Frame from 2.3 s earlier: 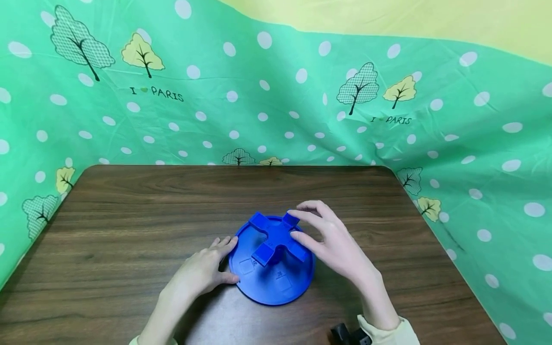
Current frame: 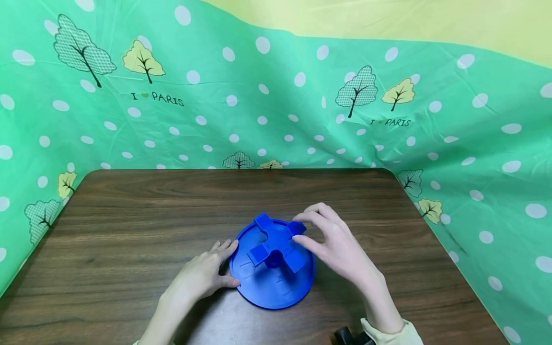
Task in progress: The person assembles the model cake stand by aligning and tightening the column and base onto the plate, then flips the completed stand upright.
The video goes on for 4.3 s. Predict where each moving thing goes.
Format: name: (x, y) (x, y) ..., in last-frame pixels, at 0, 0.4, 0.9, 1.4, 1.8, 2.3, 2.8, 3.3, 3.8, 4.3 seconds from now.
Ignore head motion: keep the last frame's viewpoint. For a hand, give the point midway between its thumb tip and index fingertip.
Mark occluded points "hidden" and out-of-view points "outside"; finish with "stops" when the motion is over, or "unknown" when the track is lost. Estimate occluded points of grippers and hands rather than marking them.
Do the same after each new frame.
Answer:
right hand: (301, 233) (297, 238) (300, 236) (294, 239) (298, 235) (294, 233) (298, 238) (278, 254) (275, 259) (279, 254)

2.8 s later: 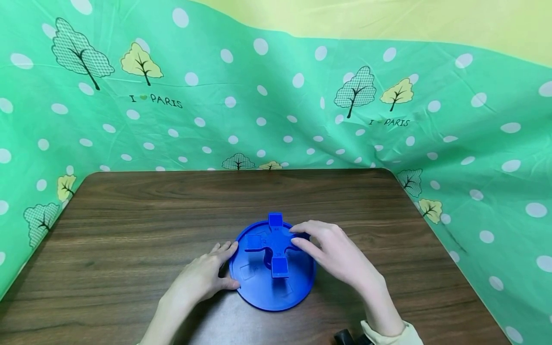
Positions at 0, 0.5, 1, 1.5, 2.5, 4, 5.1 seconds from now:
blue round cake stand plate: (273, 265) (273, 265) (273, 265) (273, 265) (273, 265) (273, 267) (272, 253)
blue cross-shaped base with column: (278, 241) (275, 243) (276, 245) (276, 244) (276, 241) (277, 242) (276, 228)
right hand: (298, 239) (277, 256) (274, 261) (278, 255) (316, 216) (312, 247) (313, 234)

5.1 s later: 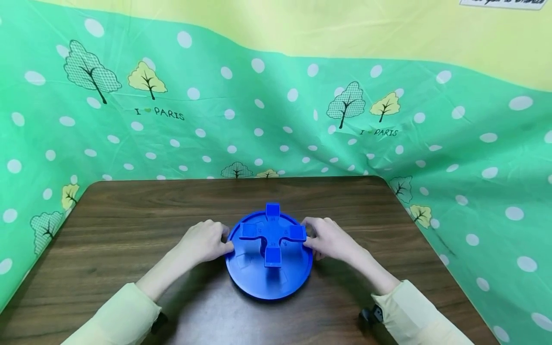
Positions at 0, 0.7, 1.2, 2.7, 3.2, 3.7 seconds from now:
blue round cake stand plate: (269, 256) (267, 228) (265, 207) (263, 201) (264, 207) (264, 210)
blue cross-shaped base with column: (273, 232) (273, 222) (271, 230) (263, 235) (265, 240) (265, 244)
left hand: (231, 246) (230, 221) (231, 207) (232, 200) (234, 207) (234, 212)
right hand: (309, 238) (312, 215) (311, 197) (313, 203) (312, 212) (311, 215)

